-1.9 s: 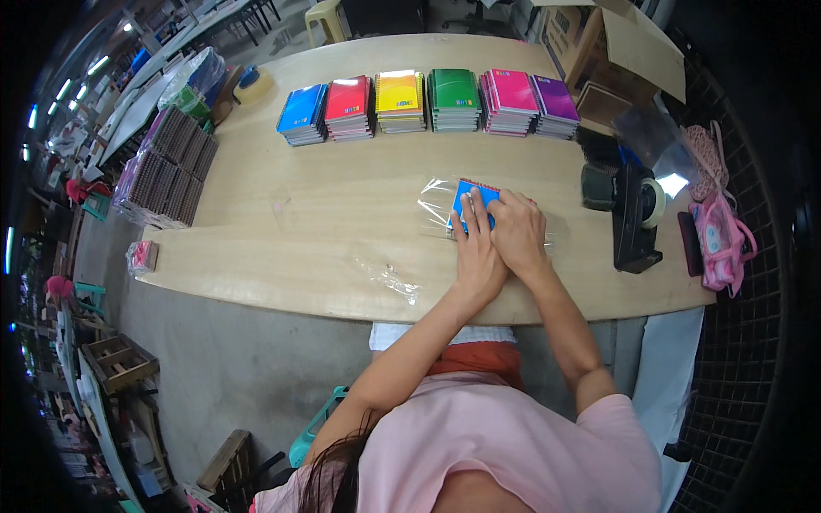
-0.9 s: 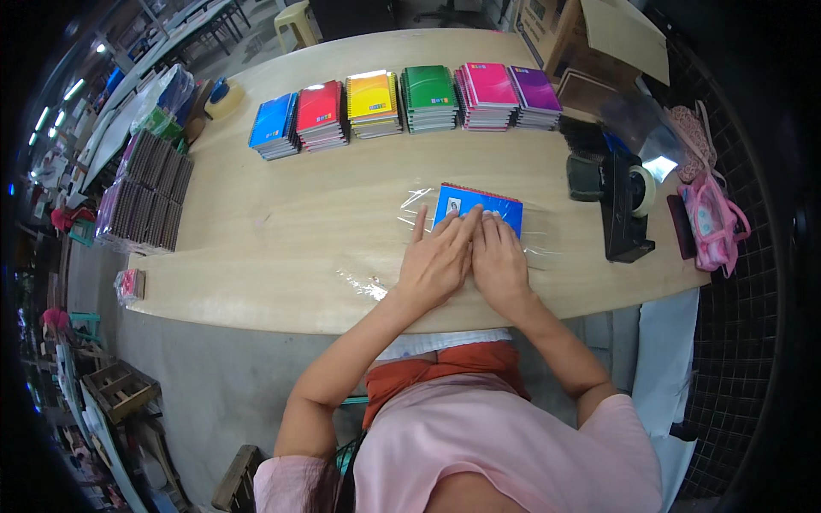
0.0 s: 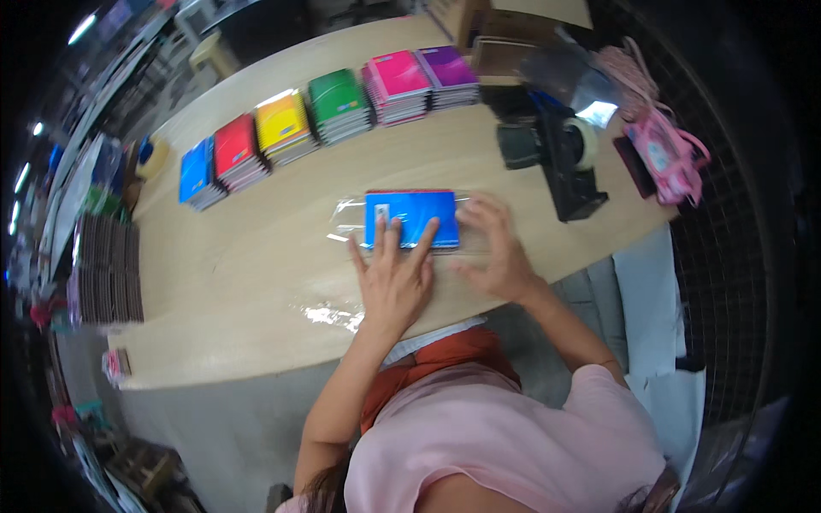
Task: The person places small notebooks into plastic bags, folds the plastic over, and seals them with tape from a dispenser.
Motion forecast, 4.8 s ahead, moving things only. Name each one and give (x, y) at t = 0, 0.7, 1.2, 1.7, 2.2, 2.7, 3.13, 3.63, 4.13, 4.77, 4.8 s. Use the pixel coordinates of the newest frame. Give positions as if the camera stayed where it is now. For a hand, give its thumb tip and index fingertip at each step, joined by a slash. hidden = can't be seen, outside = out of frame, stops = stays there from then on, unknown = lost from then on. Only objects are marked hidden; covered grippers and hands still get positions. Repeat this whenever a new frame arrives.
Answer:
stack of small spiral notebooks in clear plastic wrap: (410, 219) (408, 220) (410, 221) (412, 221) (411, 218) (409, 219) (411, 218) (405, 230) (405, 234) stops
left hand: (426, 261)/(436, 221) (436, 266)/(433, 221) (439, 266)/(436, 221) (440, 270)/(435, 224) (440, 271)/(437, 223) (437, 278)/(439, 226) (408, 258)/(393, 233) (425, 274)/(349, 239) (391, 270)/(386, 238) (376, 294)/(412, 239) (375, 293)/(413, 242)
right hand: (466, 250)/(480, 201) (604, 200)/(603, 199) (509, 203)/(506, 166) (416, 222)/(382, 154) (406, 237)/(376, 151) (445, 220)/(398, 147) (404, 228)/(403, 184) (416, 263)/(428, 186) (420, 161)/(424, 131) (433, 211)/(425, 206) (430, 214)/(422, 209)

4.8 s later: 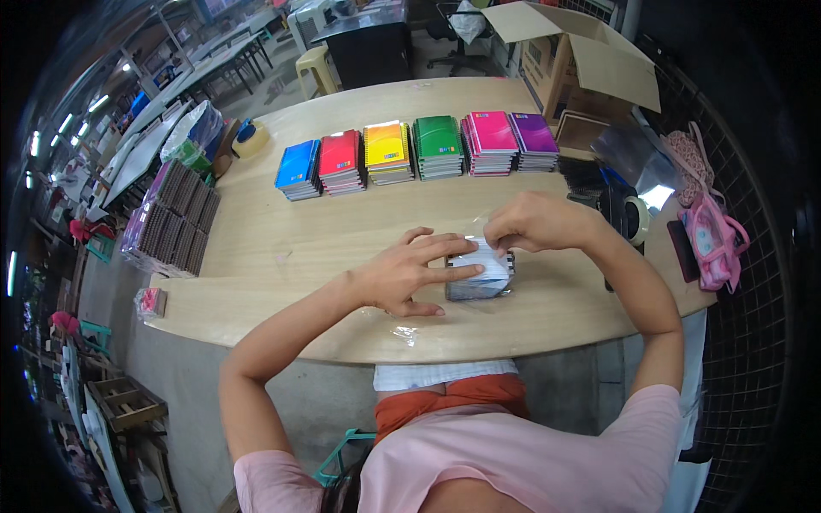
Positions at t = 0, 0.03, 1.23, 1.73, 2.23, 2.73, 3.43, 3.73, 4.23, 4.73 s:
left hand: (438, 310)/(482, 269) (437, 309)/(482, 272) (466, 320)/(479, 251) (465, 313)/(481, 266) (452, 326)/(477, 276) (453, 327)/(474, 274) (454, 323)/(471, 271) (452, 324)/(474, 278) (455, 321)/(479, 276) (459, 283)/(471, 231)
right hand: (503, 251)/(498, 245) (500, 253)/(496, 247) (475, 261)/(473, 183) (474, 258)/(472, 187) (499, 241)/(510, 204) (650, 257)/(650, 256) (622, 280)/(617, 282) (539, 254)/(560, 197) (480, 256)/(472, 166) (523, 269)/(520, 192)

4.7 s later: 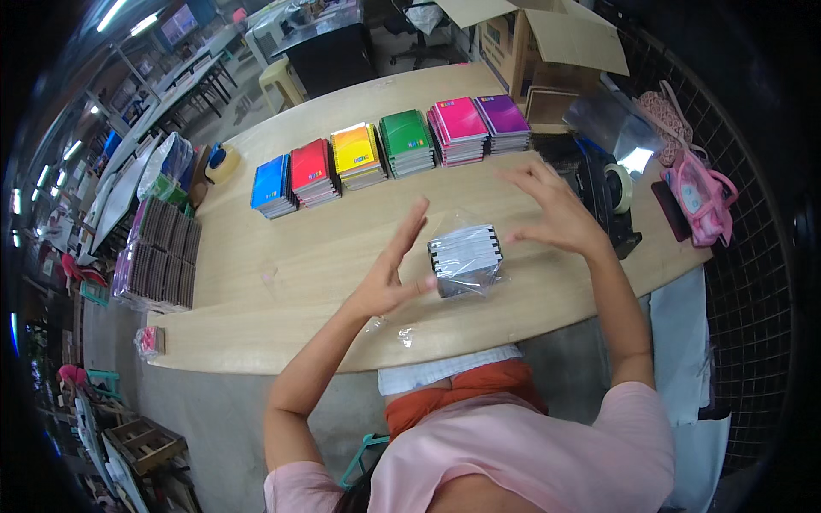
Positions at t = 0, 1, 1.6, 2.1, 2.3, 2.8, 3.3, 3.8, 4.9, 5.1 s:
stack of small spiral notebooks in clear plastic wrap: (466, 259) (472, 259) (467, 258) (470, 262) (471, 261) (469, 265) (471, 263) (473, 267) (483, 265) (481, 266)
left hand: (447, 278)/(453, 223) (458, 272)/(460, 258) (469, 265)/(451, 258) (469, 263)/(443, 223) (470, 256)/(435, 217) (466, 260)/(459, 245) (468, 260)/(465, 253) (465, 267)/(468, 254) (472, 269)/(475, 260) (476, 272)/(479, 267)
right hand: (511, 254)/(497, 177) (492, 271)/(494, 249) (483, 259)/(489, 251) (485, 255)/(491, 234) (475, 251)/(476, 210) (482, 254)/(475, 241) (488, 254)/(481, 249) (508, 266)/(501, 258) (590, 261)/(583, 260) (521, 266)/(529, 225)

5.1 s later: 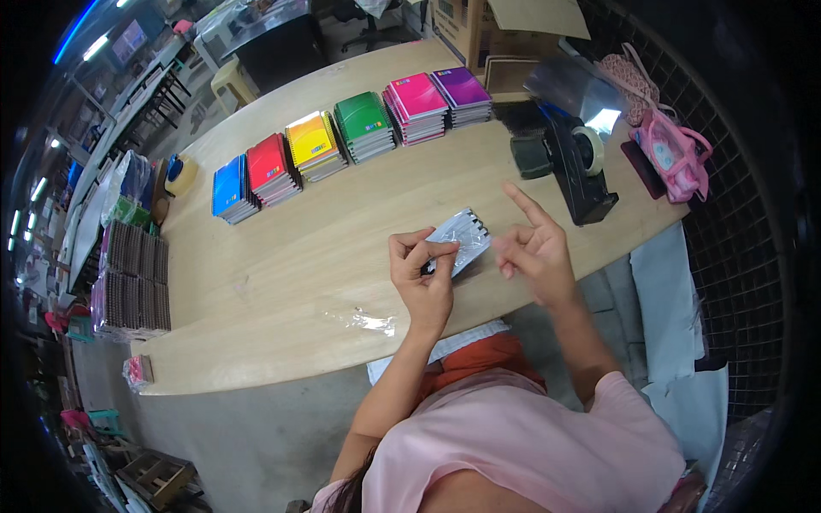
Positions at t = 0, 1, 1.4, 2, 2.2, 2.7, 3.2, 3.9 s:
stack of small spiral notebooks in clear plastic wrap: (455, 244) (455, 246) (454, 242) (448, 236) (434, 240) (433, 244) stops
left hand: (450, 251)/(453, 245) (460, 277)/(470, 236) (457, 276)/(453, 203) (427, 273)/(390, 210) (429, 284)/(390, 234) (393, 265)/(365, 205) (453, 276)/(379, 214) (447, 288)/(421, 242)
right hand: (497, 239)/(500, 196) (478, 256)/(499, 207) (466, 257)/(510, 202) (457, 274)/(465, 227) (441, 270)/(450, 211) (498, 201)/(497, 154) (470, 245)/(463, 172) (471, 237)/(447, 211)

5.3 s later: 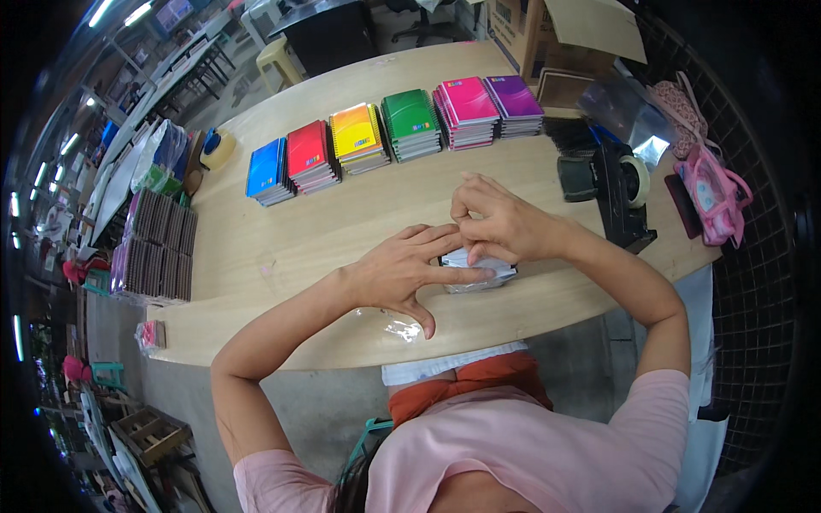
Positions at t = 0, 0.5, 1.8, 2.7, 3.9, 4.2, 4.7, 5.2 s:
left hand: (429, 339)/(486, 277) (441, 341)/(489, 276) (448, 342)/(468, 272) (445, 336)/(464, 269) (450, 334)/(474, 274) unknown
right hand: (472, 259)/(480, 239) (461, 254)/(450, 194) (449, 223)/(456, 164) (643, 217)/(642, 225) (480, 248)/(466, 143) (462, 255)/(461, 149) (519, 273)/(522, 238) (523, 288)/(539, 232)

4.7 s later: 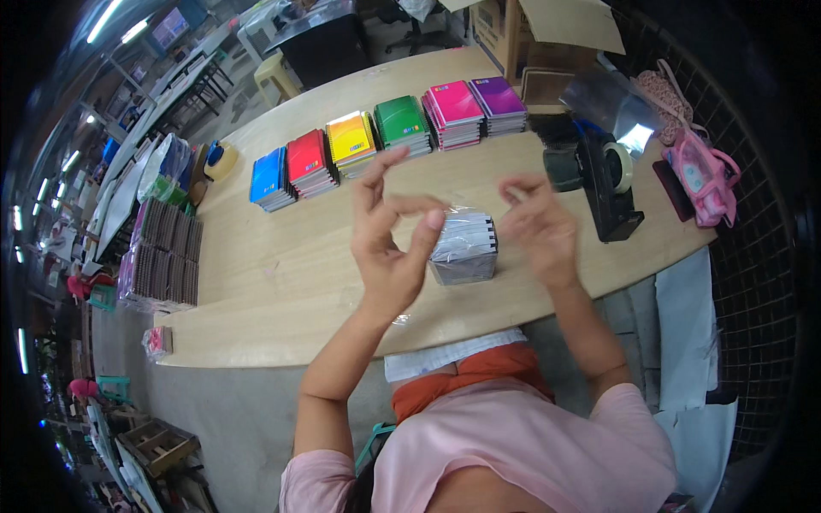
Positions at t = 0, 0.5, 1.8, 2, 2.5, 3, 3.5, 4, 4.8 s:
left hand: (441, 219)/(436, 202) (446, 174)/(446, 168) (450, 260)/(438, 250) (448, 252)/(434, 250) (443, 241)/(427, 232) (449, 239)/(436, 217) (450, 246)/(444, 229) (455, 252)/(454, 240) (453, 254)/(454, 245)
right hand: (499, 252)/(499, 219) (500, 260)/(511, 209) (468, 252)/(476, 242) (463, 243)/(470, 235) (455, 233)/(462, 223) (445, 224)/(443, 191) (464, 242)/(464, 239) (509, 256)/(502, 234) (628, 231)/(623, 234)

